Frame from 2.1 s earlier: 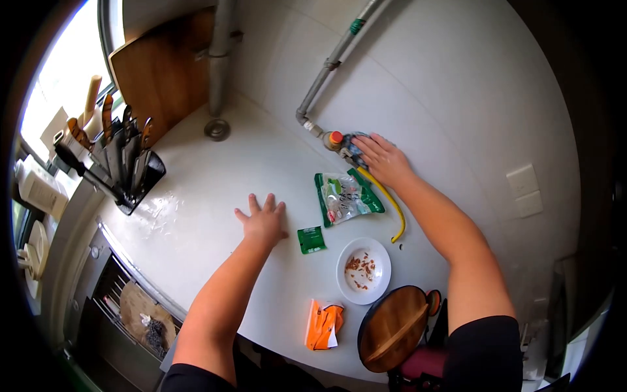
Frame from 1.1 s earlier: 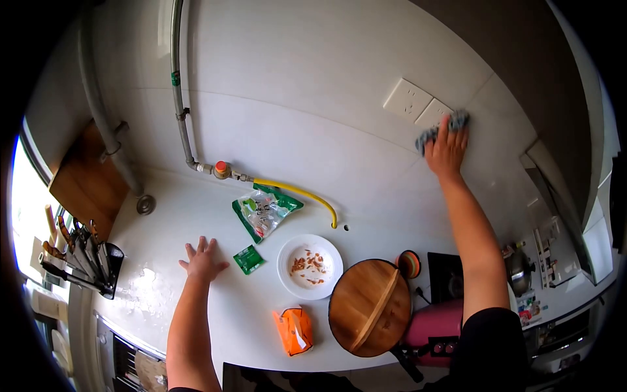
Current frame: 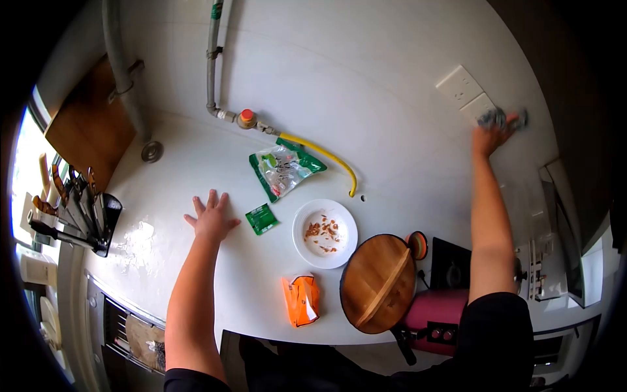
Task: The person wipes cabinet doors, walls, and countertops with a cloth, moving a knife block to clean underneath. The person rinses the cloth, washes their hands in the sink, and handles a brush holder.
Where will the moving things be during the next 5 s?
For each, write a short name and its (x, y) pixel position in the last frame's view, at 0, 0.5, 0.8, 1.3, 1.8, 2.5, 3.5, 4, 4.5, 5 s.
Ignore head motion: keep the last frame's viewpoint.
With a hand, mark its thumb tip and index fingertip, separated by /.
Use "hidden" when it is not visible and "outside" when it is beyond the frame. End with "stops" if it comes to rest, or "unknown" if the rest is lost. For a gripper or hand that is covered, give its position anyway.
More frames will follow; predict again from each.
blue striped cleaning cloth: (501, 120) (344, 152) (367, 169) (383, 139) (379, 109) (192, 174) (169, 212) stops
round metal sink strainer lid: (152, 151) (152, 151) (152, 151) (152, 151) (152, 151) (152, 151) (144, 162) (162, 230) (143, 387) (175, 381)
left hand: (237, 225)/(224, 195) (242, 213)/(234, 188) (308, 157)/(320, 135) (311, 168)/(316, 146) (287, 196)/(284, 167) (185, 249)/(168, 225) (188, 255)/(168, 224) (163, 255)/(156, 237) (147, 389)/(145, 387) (170, 387)/(165, 384)
right hand: (485, 112)/(510, 112) (360, 166)/(358, 159) (377, 178)/(372, 170) (389, 148)/(391, 136) (378, 122)/(379, 106) (207, 173)/(197, 164) (141, 171)/(141, 157) (157, 248)/(149, 227) (178, 364)/(168, 354) (168, 294)/(167, 287)

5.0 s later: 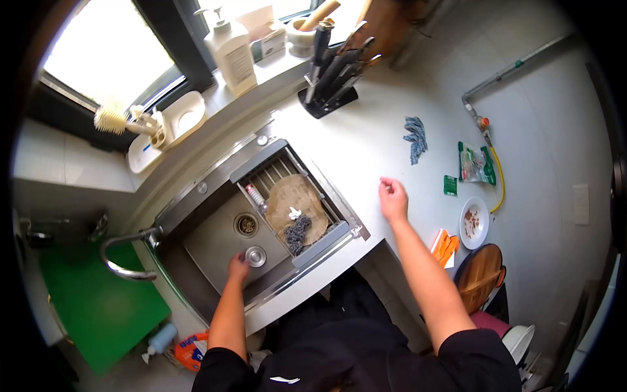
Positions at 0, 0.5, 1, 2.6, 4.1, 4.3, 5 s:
blue striped cleaning cloth: (415, 139) (418, 138) (375, 144) (223, 243) (210, 256) (210, 254) (212, 243)
left hand: (247, 260)/(241, 254) (249, 248)/(242, 241) (266, 242)/(262, 235) (220, 228)/(224, 226) (209, 251)/(209, 248) (213, 244)/(216, 243) (208, 246)/(214, 239)
right hand: (382, 185)/(383, 179) (412, 150)/(419, 134) (365, 154)/(367, 144) (234, 243)/(216, 251) (216, 242)/(216, 242) (208, 250)/(203, 251) (206, 248)/(218, 246)

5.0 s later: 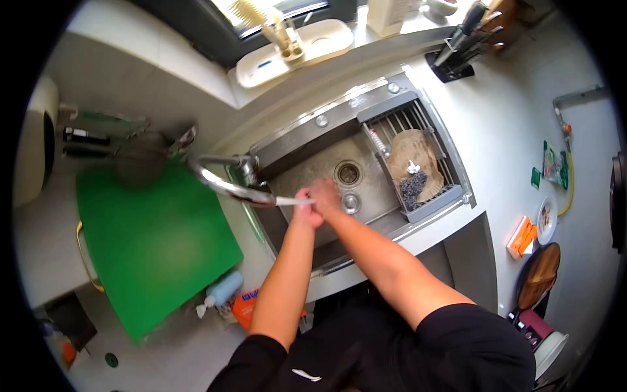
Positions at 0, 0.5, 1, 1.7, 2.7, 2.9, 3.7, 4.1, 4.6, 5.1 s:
blue striped cleaning cloth: (319, 183) (324, 174) hidden hidden hidden hidden (357, 207) (360, 188) (398, 179) (377, 187)
left hand: (313, 187)/(321, 180) (325, 168)/(323, 174) (298, 195)/(303, 191) (316, 175)/(310, 169) (345, 173)/(341, 165) (344, 173)/(333, 157) (346, 209)/(347, 205) (325, 202)/(318, 199) (373, 204)/(375, 198) (379, 195)/(383, 187)
right hand: (309, 189)/(320, 189) (332, 176)/(321, 181) (303, 189)/(303, 183) (321, 177)/(313, 174) (337, 160)/(329, 178) (334, 157)/(328, 174) (362, 205)/(355, 192) (378, 181)/(376, 180) (414, 172)/(408, 160) (380, 200)/(365, 184)

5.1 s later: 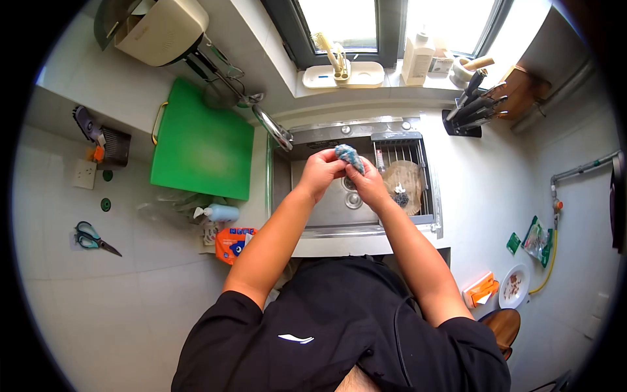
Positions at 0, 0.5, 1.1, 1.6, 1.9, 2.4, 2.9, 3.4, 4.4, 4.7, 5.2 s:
blue striped cleaning cloth: (349, 158) (355, 163) (333, 172) hidden hidden hidden (321, 132) (322, 192) (472, 202) (479, 208) (496, 215)
left hand: (347, 160)/(351, 158) (345, 169)/(341, 164) (345, 185)/(332, 181) (354, 189)/(342, 184) (340, 180)/(335, 177) (325, 159)/(323, 161) (306, 131)/(315, 115) (322, 195)/(324, 185) (462, 204)/(462, 200) (471, 200)/(472, 199) (488, 210)/(486, 208)
right hand: (348, 165)/(346, 159) (355, 154)/(351, 156) (353, 177)/(335, 165) (347, 170)/(350, 168) (346, 173)/(350, 172) (335, 166)/(334, 168) (315, 142)/(320, 126) (342, 189)/(345, 188) (473, 200)/(469, 195) (484, 209)/(483, 206) (499, 214)/(502, 210)

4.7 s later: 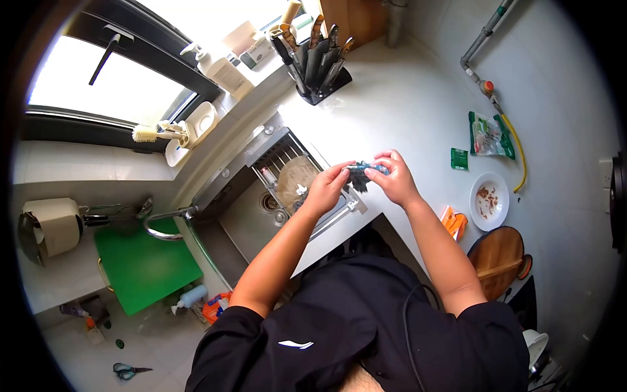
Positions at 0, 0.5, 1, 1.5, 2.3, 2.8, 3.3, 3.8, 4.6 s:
blue striped cleaning cloth: (365, 172) (392, 165) (389, 169) (389, 137) (390, 156) (416, 122) (436, 86) (393, 160) (443, 100)
left hand: (349, 172)/(353, 166) (378, 167)/(379, 163) (365, 159)/(363, 160) (375, 155)/(376, 152) (387, 179)/(386, 156) (417, 134)/(415, 115) (442, 98)/(443, 81) (390, 185)/(399, 163) (443, 112)/(448, 97)
right hand: (370, 171)/(369, 167) (393, 164)/(397, 155) (398, 175)/(401, 166) (417, 161)/(415, 154) (377, 178)/(393, 158) (410, 134)/(422, 118) (438, 94)/(447, 85) (382, 180)/(404, 168) (438, 106)/(454, 101)

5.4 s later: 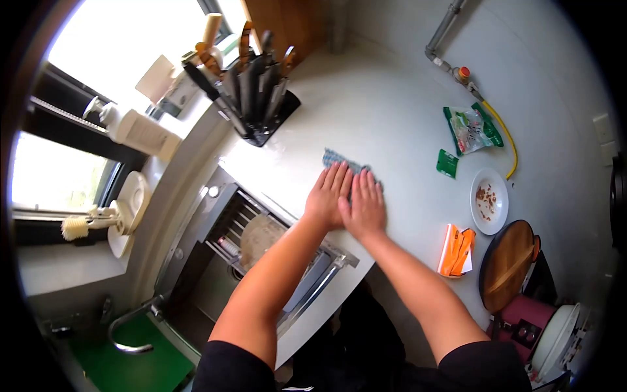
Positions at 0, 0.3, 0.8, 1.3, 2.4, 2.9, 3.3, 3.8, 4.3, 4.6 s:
blue striped cleaning cloth: (347, 170) (303, 186) (334, 97) (368, 86) (360, 214) (366, 184) (363, 176) (373, 146) (373, 83) (385, 97)
left hand: (351, 201)/(349, 170) (307, 212)/(298, 182) (344, 111)/(331, 90) (369, 71)/(361, 56) (332, 186)/(325, 176) (351, 216)/(349, 212) (375, 197)/(372, 166) (382, 163)/(380, 136) (384, 76)/(376, 56) (395, 108)/(390, 84)
right hand: (342, 199)/(359, 175) (294, 214)/(307, 181) (333, 109)/(339, 89) (366, 64)/(363, 57) (361, 188)/(362, 171) (403, 210)/(398, 206) (357, 191)/(365, 164) (365, 163)/(377, 135) (369, 68)/(372, 55) (381, 100)/(389, 82)

